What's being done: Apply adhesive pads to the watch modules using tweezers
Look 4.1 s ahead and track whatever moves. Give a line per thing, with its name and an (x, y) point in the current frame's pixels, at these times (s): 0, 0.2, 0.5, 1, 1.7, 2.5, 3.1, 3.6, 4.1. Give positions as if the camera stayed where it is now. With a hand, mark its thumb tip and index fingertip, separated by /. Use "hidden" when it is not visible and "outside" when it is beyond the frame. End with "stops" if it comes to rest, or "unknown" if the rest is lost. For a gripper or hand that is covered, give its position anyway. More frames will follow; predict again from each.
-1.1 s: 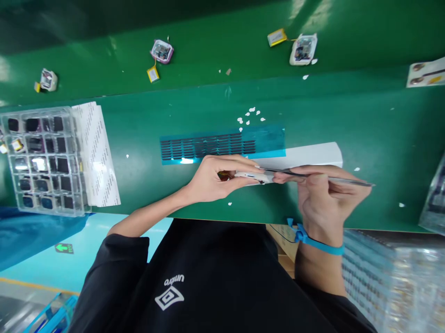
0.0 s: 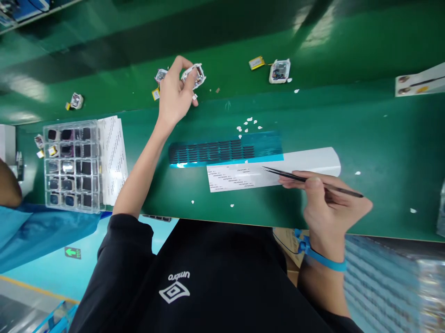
metal tweezers: (313, 182) (314, 184) (317, 186) (305, 186) (302, 184) (309, 182) (309, 183) (324, 171) (298, 148)
white watch module with yellow battery: (194, 77) (197, 82) (198, 110) (246, 184) (242, 186) (253, 178) (253, 179) (251, 181) (243, 160)
left hand: (202, 67)/(199, 73) (204, 70)/(201, 78) (205, 104)/(200, 108) (240, 180)/(245, 178) (241, 186)/(245, 185) (255, 191)/(267, 168) (256, 192)/(267, 169) (247, 181)/(263, 172) (240, 162)/(248, 158)
right hand: (305, 175)/(294, 172) (306, 176)/(295, 174) (308, 178)/(296, 176) (299, 178)/(286, 184) (296, 176)/(284, 180) (307, 174)/(286, 180) (306, 176)/(286, 179) (313, 159)/(292, 158) (287, 148)/(274, 148)

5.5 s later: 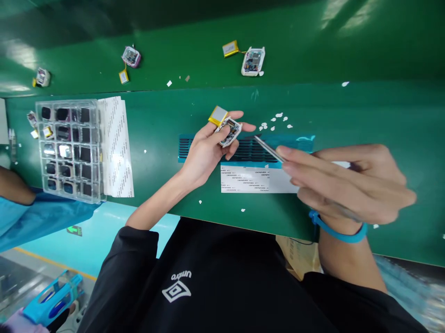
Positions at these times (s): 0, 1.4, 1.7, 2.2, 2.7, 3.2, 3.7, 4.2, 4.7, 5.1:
metal tweezers: (302, 176) (273, 175) (278, 174) (281, 172) (285, 168) (296, 167) (287, 172) (332, 160) (296, 157) (274, 167)
white watch module with yellow battery: (229, 131) (224, 133) (225, 133) (229, 135) (147, 55) (121, 53) stops
white watch module with yellow battery: (253, 62) (253, 62) (253, 62) (253, 62) (253, 62) (253, 62) (209, 68) (233, 128) (249, 149) (244, 150)
purple watch module with yellow battery: (131, 57) (131, 57) (131, 57) (131, 57) (131, 57) (111, 80) (148, 118) stops
left hand: (229, 125)/(241, 114) (227, 131)/(226, 123) (229, 130)/(228, 121) (234, 133)/(233, 123) (167, 65)/(161, 50) (128, 85)/(125, 74) (209, 78)/(218, 59) (249, 127)/(242, 104) (257, 147)/(250, 139) (249, 148)/(247, 142)
right hand: (285, 169)/(284, 163) (260, 168)/(257, 155) (262, 166)/(258, 153) (265, 163)/(261, 154) (271, 159)/(277, 157) (279, 157)/(293, 154) (279, 164)/(276, 153) (309, 147)/(285, 132) (254, 153)/(266, 153) (258, 154)/(246, 150)

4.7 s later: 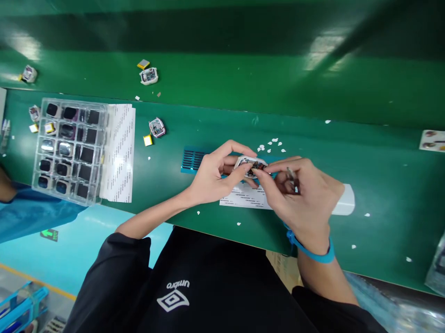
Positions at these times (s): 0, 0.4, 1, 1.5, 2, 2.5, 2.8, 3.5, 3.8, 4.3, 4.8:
metal tweezers: (291, 179) (272, 186) (280, 187) (272, 193) (265, 198) (286, 182) (295, 174) (319, 202) (308, 200) (317, 201) (338, 217)
white watch module with yellow battery: (251, 167) (245, 167) (241, 173) (240, 169) (242, 171) (243, 174) (251, 179) (246, 206) (243, 208) (244, 204) (270, 206)
left hand: (260, 167)/(252, 159) (251, 167)/(249, 161) (250, 171)/(254, 173) (244, 169)/(249, 162) (246, 173)/(246, 167) (250, 171)/(244, 173) (260, 185)/(258, 174) (244, 207)/(253, 205) (244, 206)/(251, 205) (244, 201)/(254, 195) (273, 220)/(285, 199)
right hand: (254, 171)/(266, 173) (258, 172)/(248, 168) (261, 170)/(254, 167) (266, 175)/(255, 163) (257, 178)/(246, 167) (252, 170)/(251, 169) (256, 171)/(261, 172) (302, 193)/(296, 195) (295, 193)/(288, 199) (306, 193)/(296, 195) (316, 204)/(297, 205)

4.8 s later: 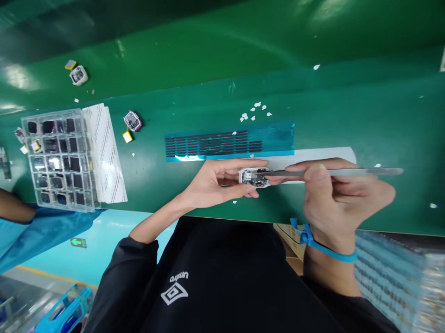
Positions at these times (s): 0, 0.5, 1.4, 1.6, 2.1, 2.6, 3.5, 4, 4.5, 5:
metal tweezers: (328, 173) (329, 173) (329, 177) (325, 179) (337, 149) (308, 144) (367, 121) (336, 154) (286, 171) (258, 163)
white watch module with yellow battery: (254, 178) (251, 175) (250, 179) (249, 178) (244, 158) (244, 156) (227, 114) (172, 88) (212, 116) (204, 122)
left hand: (260, 191)/(272, 167) (262, 192)/(270, 167) (257, 196)/(269, 169) (252, 184)/(266, 171) (249, 158)/(251, 154) (250, 157)/(250, 157) (224, 114)/(227, 118) (181, 106)/(183, 96) (215, 119)/(213, 131) (216, 127)/(202, 137)
right hand: (303, 164)/(285, 171) (305, 165)/(286, 169) (297, 168)/(282, 173) (292, 171)/(278, 177) (317, 145)/(300, 143) (291, 144)/(279, 142) (313, 116)/(314, 109) (281, 135)/(279, 133) (256, 155)/(251, 152) (252, 155)/(234, 147)

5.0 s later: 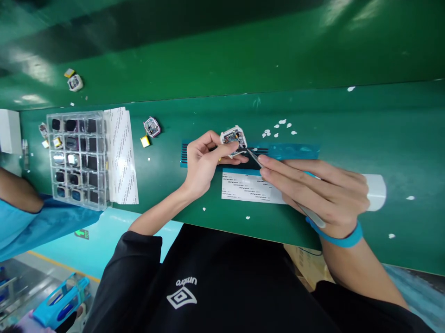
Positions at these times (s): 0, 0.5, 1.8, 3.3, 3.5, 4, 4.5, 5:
metal tweezers: (285, 188) (290, 192) (303, 185) (284, 176) (284, 172) (281, 170) (277, 181) (280, 180)
white watch module with yellow battery: (234, 142) (237, 148) (240, 142) (149, 84) stops
purple watch module with yellow battery: (152, 127) (152, 127) (152, 127) (254, 162) (253, 170) (253, 165) stops
left hand: (239, 142)/(222, 151) (255, 142)/(226, 157) (247, 148)/(245, 133) (259, 156)/(262, 154) (260, 164)/(266, 163) (259, 161)/(253, 156) (256, 164)/(254, 162) (254, 166)/(256, 162)
right hand: (275, 175)/(265, 171) (273, 179)/(259, 173) (273, 172)/(268, 164) (261, 168)/(269, 155) (266, 166)/(269, 167) (265, 163)/(264, 159) (276, 166)/(255, 168) (271, 166)/(259, 159)

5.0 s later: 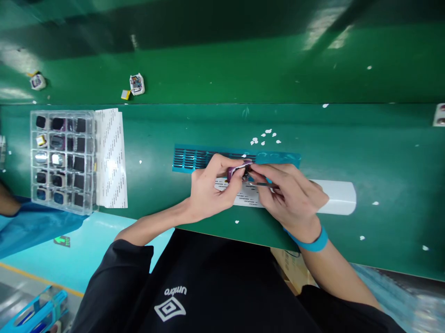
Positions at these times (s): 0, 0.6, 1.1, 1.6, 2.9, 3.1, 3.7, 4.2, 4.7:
metal tweezers: (266, 185) (265, 183) (256, 186) (287, 176) (277, 181) (275, 182) (260, 191) (283, 176) (288, 162)
purple watch module with yellow battery: (239, 172) (239, 171) (237, 172) (243, 179) (242, 184) (241, 178) (241, 178) (244, 176) (253, 184)
left hand: (243, 171)/(244, 168) (241, 171)/(244, 169) (243, 169)/(240, 168) (247, 177)/(255, 174) (251, 182)/(254, 181) (250, 178)/(249, 170) (246, 172)/(241, 169) (248, 174)/(240, 174) (262, 182)/(247, 173)
right hand: (258, 172)/(247, 165) (254, 173)/(246, 173) (257, 174)/(243, 172) (258, 170)/(256, 168) (281, 167)/(262, 155) (274, 166)/(260, 152) (266, 179)/(244, 169) (255, 170)/(246, 163) (262, 165)/(254, 175)

